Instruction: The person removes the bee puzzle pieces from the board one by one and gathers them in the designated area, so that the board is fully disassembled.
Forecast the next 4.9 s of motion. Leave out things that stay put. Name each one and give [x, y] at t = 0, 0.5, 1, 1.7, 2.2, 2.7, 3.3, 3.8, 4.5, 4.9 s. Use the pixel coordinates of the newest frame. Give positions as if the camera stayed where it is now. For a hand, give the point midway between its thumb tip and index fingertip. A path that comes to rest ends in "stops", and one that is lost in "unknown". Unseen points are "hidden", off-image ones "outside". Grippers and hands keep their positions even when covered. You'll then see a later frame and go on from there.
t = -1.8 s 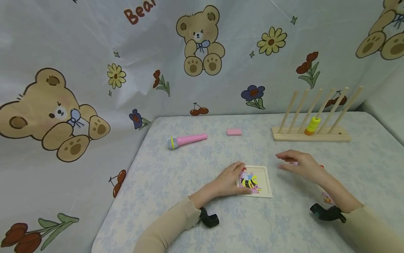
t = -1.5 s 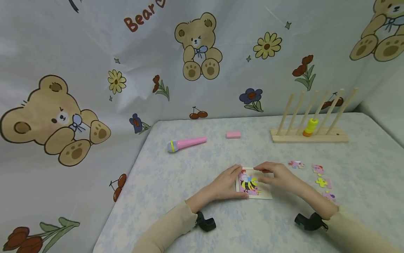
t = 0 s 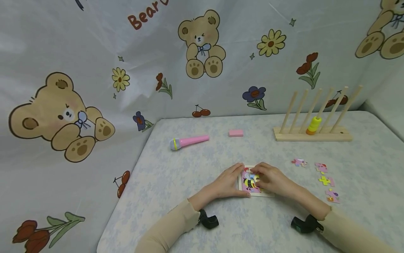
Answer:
yellow, black and blue puzzle piece: [254, 180] [254, 178] [254, 178] [297, 174] [304, 177] stops
right hand: [256, 178] [256, 177] [257, 176] [301, 173] [308, 175] [284, 176] [262, 187] [262, 189] stops

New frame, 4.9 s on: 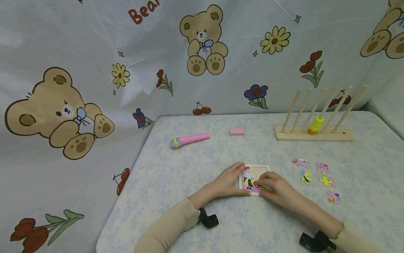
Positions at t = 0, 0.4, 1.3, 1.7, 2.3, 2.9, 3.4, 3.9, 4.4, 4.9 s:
pink puzzle piece with bee legs: [256, 188] [255, 188] [255, 188] [255, 187] [255, 187] [300, 178] [311, 188] stops
right hand: [260, 190] [259, 190] [258, 190] [258, 190] [259, 187] [302, 179] [315, 189] [315, 191] [280, 173] [251, 173]

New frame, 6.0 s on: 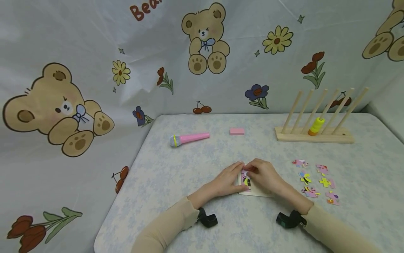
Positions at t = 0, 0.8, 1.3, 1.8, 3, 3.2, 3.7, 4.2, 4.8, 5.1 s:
pink corner puzzle piece with red mark: [245, 171] [281, 161] stops
puzzle piece with bee wing and stripes: [246, 180] [246, 180] [246, 180] [246, 180] [246, 180] [246, 180] [247, 180] [249, 176] [284, 176] [286, 175]
right hand: [249, 172] [286, 162] [286, 162] [254, 174] [249, 179] [248, 179] [248, 179] [251, 176] [287, 177] [289, 176]

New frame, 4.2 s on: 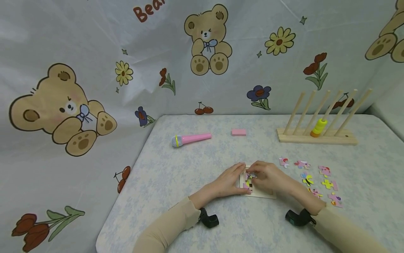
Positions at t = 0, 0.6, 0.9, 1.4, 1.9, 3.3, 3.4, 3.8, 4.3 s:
puzzle piece with bee wing and stripes: [251, 176] [286, 177] [288, 176] stops
right hand: [253, 177] [289, 178] [291, 177] [270, 175] [254, 184] [252, 186] [252, 186] [251, 187] [258, 182]

